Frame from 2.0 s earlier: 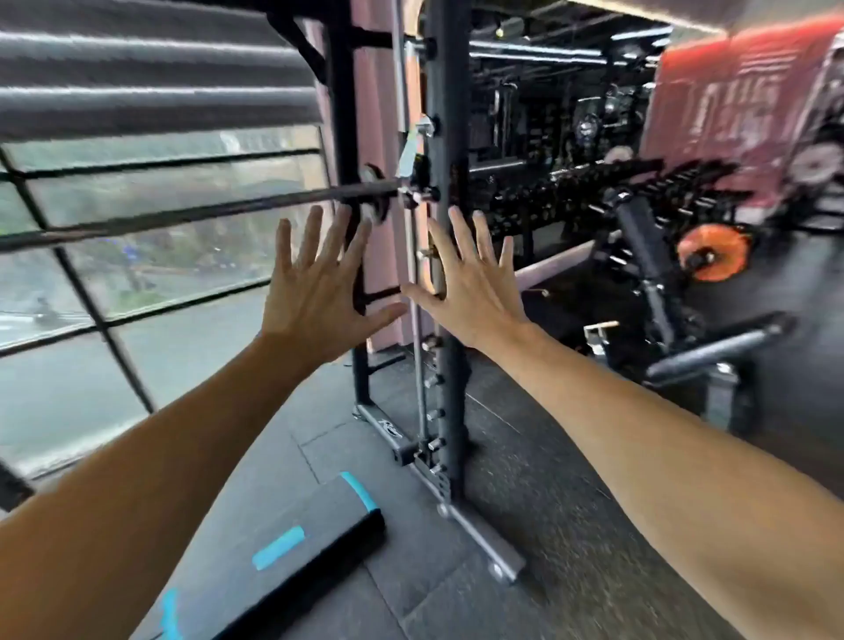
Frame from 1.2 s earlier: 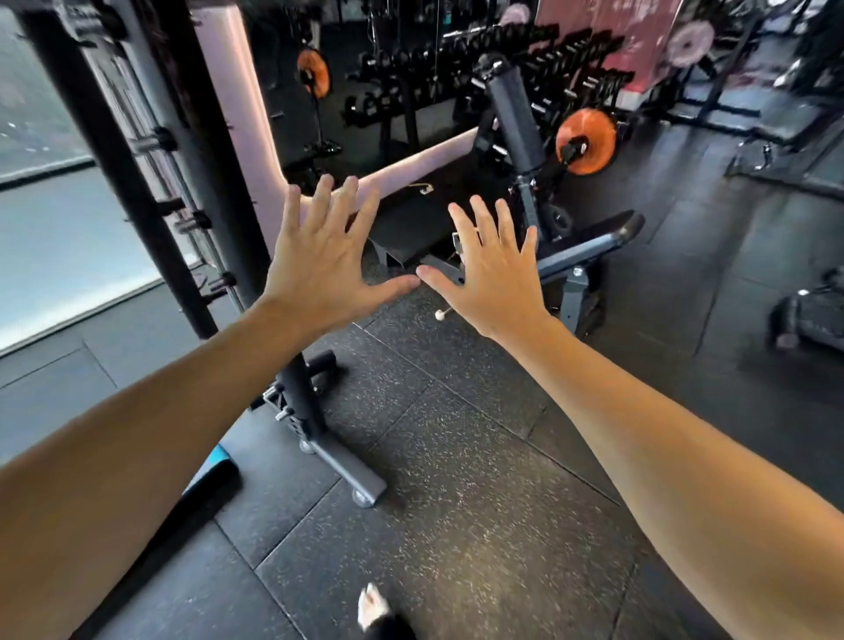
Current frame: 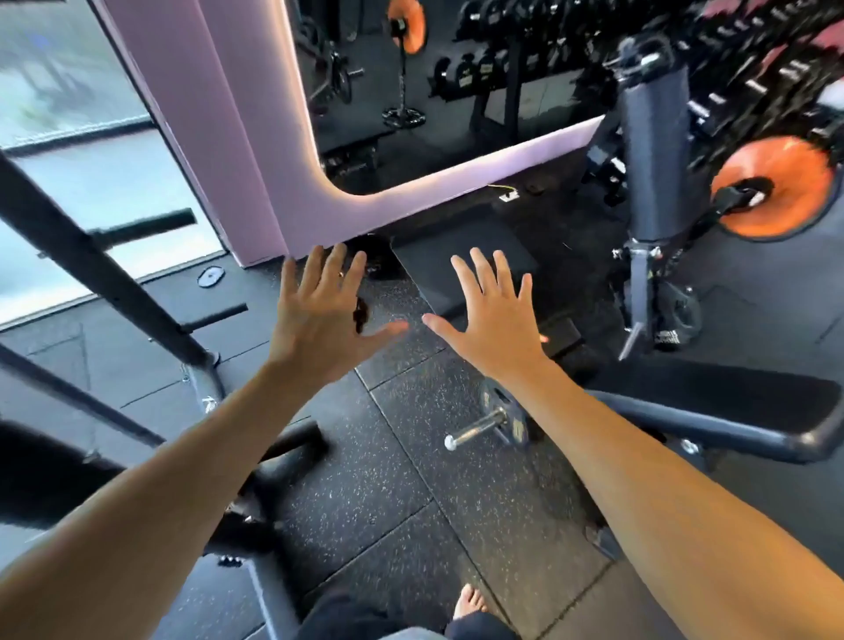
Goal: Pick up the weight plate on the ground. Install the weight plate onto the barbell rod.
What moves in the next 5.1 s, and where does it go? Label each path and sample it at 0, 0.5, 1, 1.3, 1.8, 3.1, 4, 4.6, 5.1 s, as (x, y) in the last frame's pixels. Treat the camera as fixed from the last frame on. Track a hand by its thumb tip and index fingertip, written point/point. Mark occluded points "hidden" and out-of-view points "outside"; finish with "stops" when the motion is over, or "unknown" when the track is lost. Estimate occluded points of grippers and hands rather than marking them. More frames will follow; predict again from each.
black 5 kg weight plate: hidden (338, 302) (338, 302) (338, 302) (338, 302) (338, 302) (333, 303) (301, 228) (225, 45)
left hand: (407, 319)/(355, 258) (400, 239)/(363, 198) (381, 194)/(344, 170) (384, 162)/(348, 144) (352, 142)/(317, 140) (322, 296)/(312, 300) (311, 310)/(308, 308) (275, 238)/(268, 236) (175, 49)/(162, 42)
right hand: (430, 312)/(461, 258) (407, 223)/(431, 189) (375, 187)/(391, 161) (381, 160)/(391, 140) (359, 150)/(361, 133) (335, 290)/(339, 277) (347, 289)/(343, 282) (315, 212)/(308, 204) (236, 27)/(224, 6)

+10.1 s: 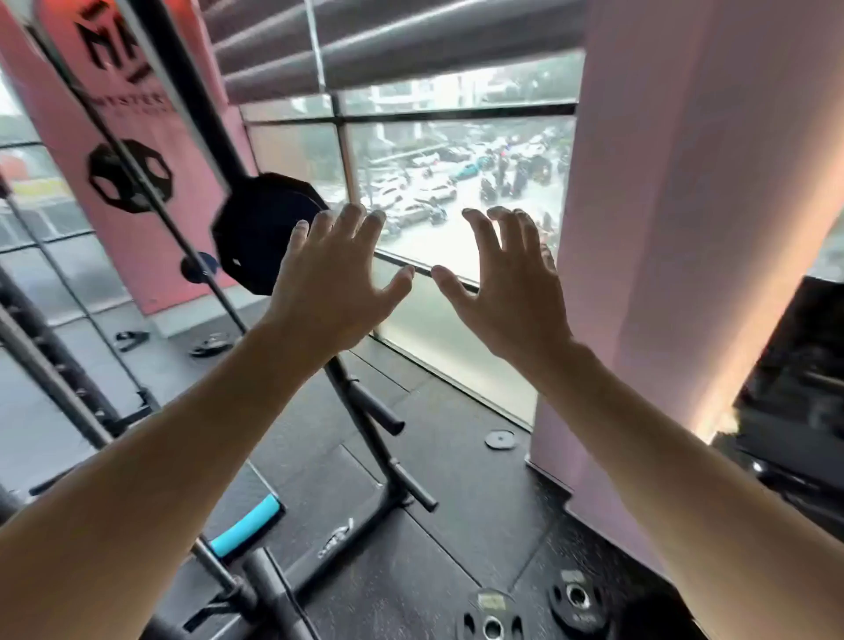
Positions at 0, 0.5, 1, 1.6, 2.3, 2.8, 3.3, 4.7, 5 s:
black 5 kg weight plate: (492, 624) (492, 624) (492, 624) (492, 624) (492, 630) (491, 612) (500, 475) outside outside
left hand: (416, 271)/(382, 222) (522, 351)/(503, 324) (517, 480)/(500, 466) (484, 605)/(467, 583) (461, 627)/(456, 605) (460, 601)/(457, 584) (464, 465)/(460, 450) outside outside
right hand: (447, 269)/(480, 218) (550, 343)/(576, 321) (531, 472)/(547, 462) (499, 601)/(513, 581) (524, 636)/(526, 609) (527, 614)/(525, 590) (537, 473)/(536, 453) outside (99, 0)/outside

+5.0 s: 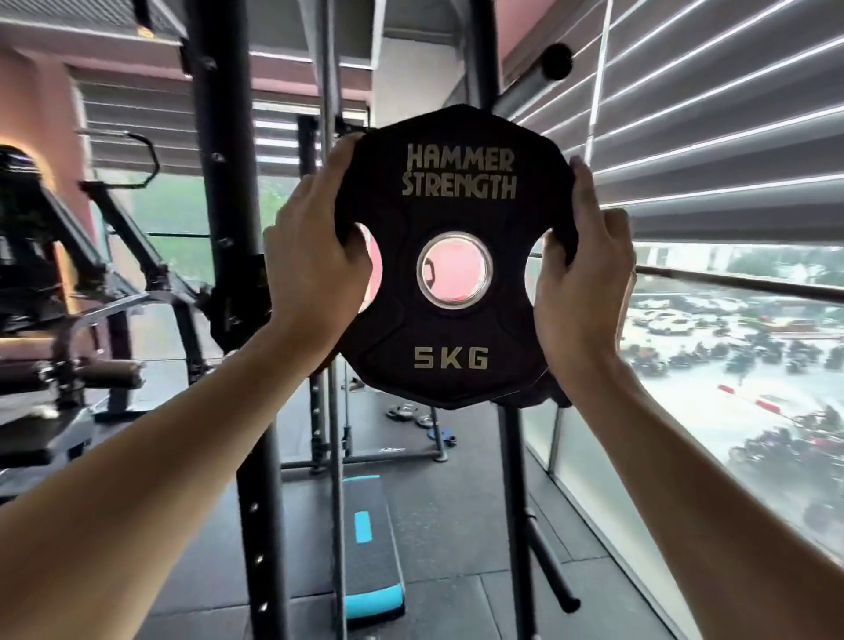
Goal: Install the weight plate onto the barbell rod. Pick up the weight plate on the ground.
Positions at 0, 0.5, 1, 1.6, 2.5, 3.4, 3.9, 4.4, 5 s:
black 5 kg weight plate: (455, 265) (273, 344) (231, 373) (236, 356) (267, 323) (267, 317) (264, 311) hidden hidden
left hand: (334, 234)/(335, 136) (179, 323)/(176, 235) (142, 356)/(145, 275) (220, 358)/(167, 282) (241, 334)/(275, 262) (246, 298)/(248, 255) (389, 303)/(375, 250) (617, 408)/(584, 344) outside/(790, 557)
right hand: (552, 238)/(584, 159) (380, 314)/(383, 250) (341, 348)/(334, 287) (305, 335)/(328, 280) (290, 356)/(330, 279) (310, 324)/(313, 262) (400, 301)/(430, 270) (638, 399)/(678, 367) outside

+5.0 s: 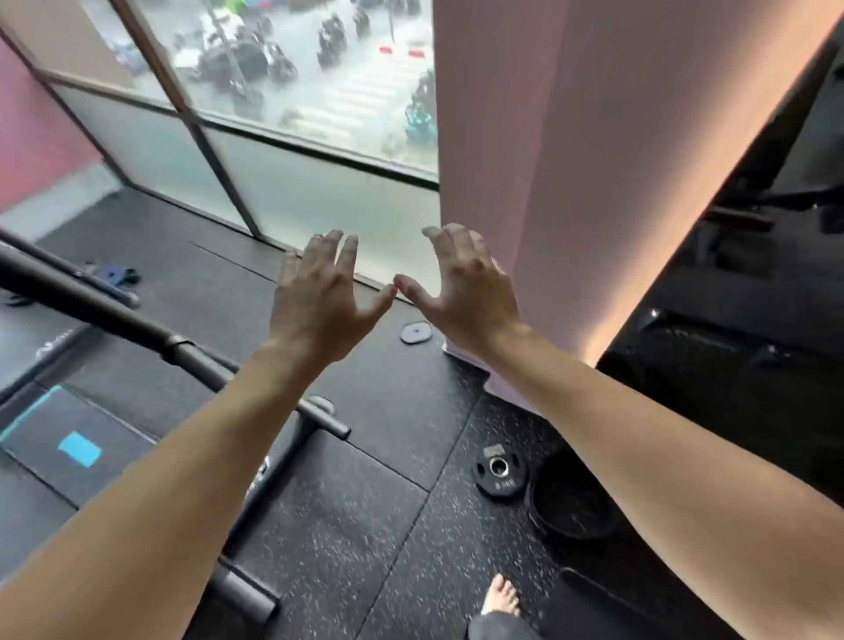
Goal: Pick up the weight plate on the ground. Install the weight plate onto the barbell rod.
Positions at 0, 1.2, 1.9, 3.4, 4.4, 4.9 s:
small black 2.5 kg weight plate: (500, 470) (500, 470) (487, 471) outside hidden hidden
left hand: (398, 285)/(351, 244) (486, 465)/(469, 452) (484, 472)/(466, 462) outside unknown
right hand: (406, 277)/(435, 237) (499, 466)/(514, 451) (494, 474)/(512, 461) outside unknown

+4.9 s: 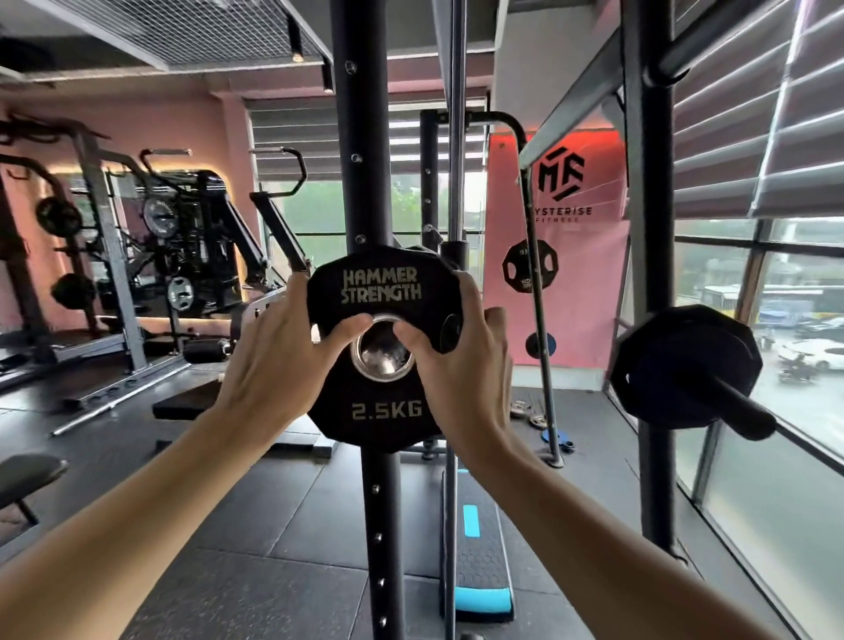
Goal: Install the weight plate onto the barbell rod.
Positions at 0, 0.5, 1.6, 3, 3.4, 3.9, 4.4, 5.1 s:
small black 2.5 kg weight plate: (384, 348) (372, 369) (402, 324) (390, 325) (390, 325) hidden hidden hidden
left hand: (369, 315)/(325, 303) (354, 345)/(316, 330) (387, 307)/(362, 280) (116, 404)/(81, 379) (144, 376)/(109, 360) (149, 372)/(121, 355) (131, 356)/(117, 342) (207, 322)/(204, 313)
right hand: (400, 321)/(457, 265) (386, 349)/(428, 298) (435, 317)/(441, 272) (132, 391)/(163, 364) (161, 371)/(188, 345) (171, 370)/(196, 344) (140, 356)/(164, 336) (214, 325)/(232, 315)

